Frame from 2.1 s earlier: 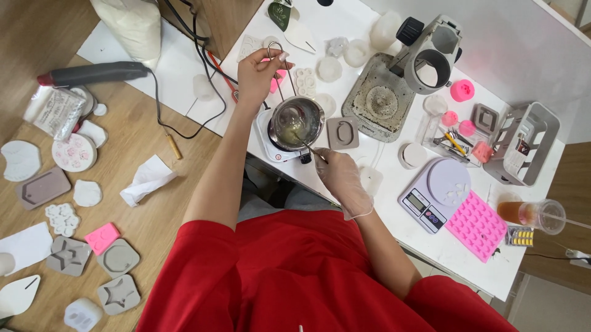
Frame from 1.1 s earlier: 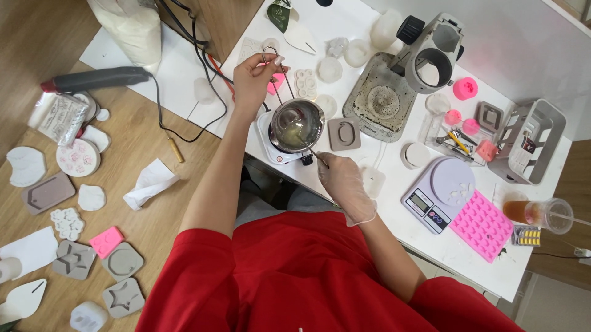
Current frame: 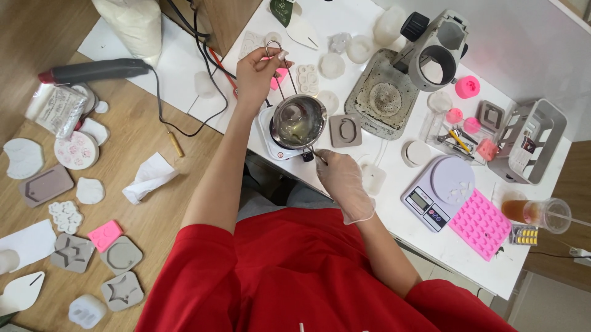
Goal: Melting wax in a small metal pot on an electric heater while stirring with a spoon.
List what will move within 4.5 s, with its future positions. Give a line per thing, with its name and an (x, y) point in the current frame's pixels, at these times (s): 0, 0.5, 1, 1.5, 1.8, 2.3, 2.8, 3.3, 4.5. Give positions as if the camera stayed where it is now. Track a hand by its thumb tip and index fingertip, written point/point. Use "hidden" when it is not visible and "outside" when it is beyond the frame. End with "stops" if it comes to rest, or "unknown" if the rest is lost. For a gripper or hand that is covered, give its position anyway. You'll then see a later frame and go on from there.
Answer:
metal stirring spoon: (309, 148) (318, 138) (310, 144) (319, 137) (318, 137) (308, 143) (317, 137) (312, 142) (305, 148)
right hand: (321, 159)/(320, 153) (328, 152)/(329, 148) (325, 156)/(322, 149) (330, 154)/(328, 143) (330, 153)/(328, 144) (324, 157)/(321, 148) (329, 150)/(327, 143) (323, 155)/(320, 147) (319, 158)/(314, 149)

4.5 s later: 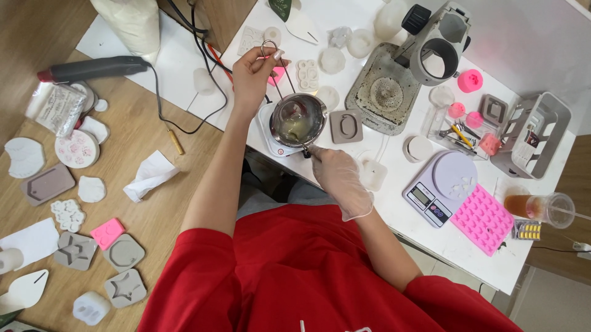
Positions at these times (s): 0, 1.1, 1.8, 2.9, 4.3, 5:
left hand: (276, 57)/(278, 52) (276, 58)/(278, 53) (276, 58)/(277, 53) (273, 57)/(275, 52) (296, 50)/(298, 46) (317, 50)/(318, 48)
right hand: (318, 154)/(313, 146) (322, 153)/(317, 147) (322, 154)/(315, 145) (320, 156)/(315, 146) (328, 147)/(325, 138) (323, 148)/(322, 142)

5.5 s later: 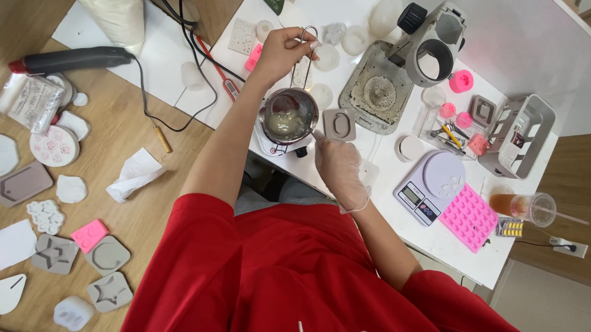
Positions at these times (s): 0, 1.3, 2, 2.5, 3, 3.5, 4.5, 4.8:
metal stirring spoon: (310, 132) (299, 142) (296, 141) (301, 140) (296, 141) (299, 141) (313, 129) (301, 139)
right hand: (321, 141)/(321, 133) (313, 158)/(312, 143) (309, 164)/(309, 149) (311, 160)/(311, 146) (308, 162)/(308, 150) (310, 162)/(309, 147) (324, 147)/(323, 131) (318, 157)/(317, 136)

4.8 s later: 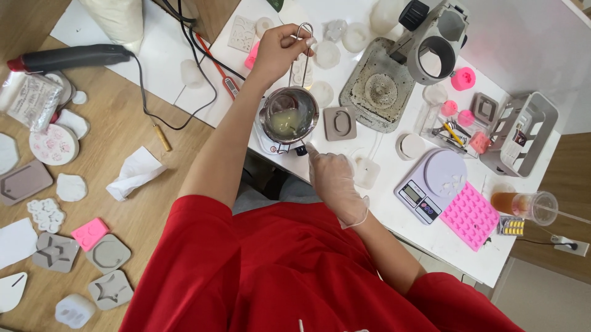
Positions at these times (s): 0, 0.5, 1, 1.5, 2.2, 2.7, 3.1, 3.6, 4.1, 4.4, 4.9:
metal stirring spoon: (300, 139) (312, 130) (301, 139) (311, 129) (311, 129) (300, 139) (302, 135) (308, 135) (298, 141) (300, 140) (308, 132)
left hand: (308, 43)/(311, 41) (308, 43)/(311, 41) (309, 43)/(312, 41) (309, 44)/(312, 41) (307, 45)/(310, 43) (307, 47)/(310, 46) (307, 48)/(309, 46) (306, 48)/(309, 46) (304, 47)/(307, 45) (303, 47)/(307, 44) (283, 38)/(283, 34)

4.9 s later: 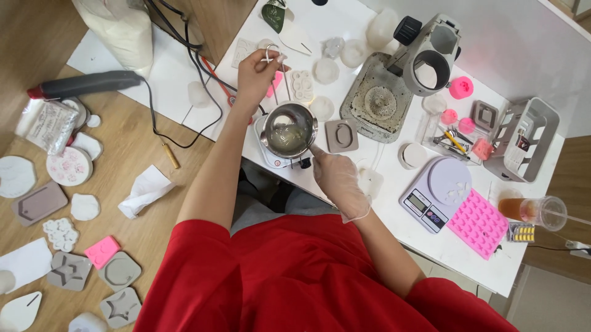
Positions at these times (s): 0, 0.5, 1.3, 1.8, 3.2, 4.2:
metal stirring spoon: (307, 146) (313, 140) (320, 135) (320, 141) (297, 158) (305, 156)
left hand: (280, 61)/(280, 57) (224, 99)/(225, 99) (261, 164)/(250, 161) (280, 174)/(277, 181) (280, 176)/(277, 191) (280, 177)/(277, 194)
right hand: (317, 160)/(313, 144) (324, 148)/(324, 142) (331, 141)/(330, 135) (330, 147)/(330, 140) (307, 177)/(302, 165) (315, 172)/(313, 164)

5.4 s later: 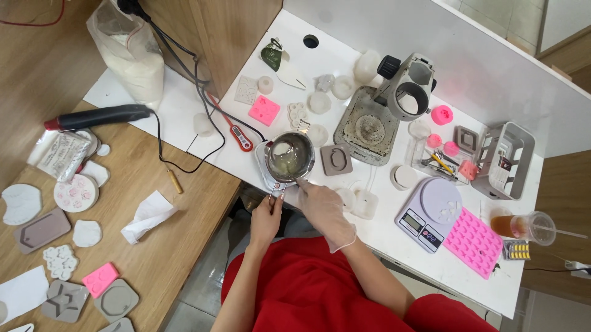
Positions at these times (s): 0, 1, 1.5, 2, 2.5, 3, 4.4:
metal stirring spoon: (294, 176) (287, 178) (292, 182) (293, 181) (305, 172) (305, 166) (305, 172)
right hand: (302, 192)/(300, 183) (299, 194)/(295, 187) (303, 193)/(299, 188) (304, 191)/(300, 187) (313, 183)/(315, 188) (320, 182)/(322, 188) (328, 184)/(325, 184)

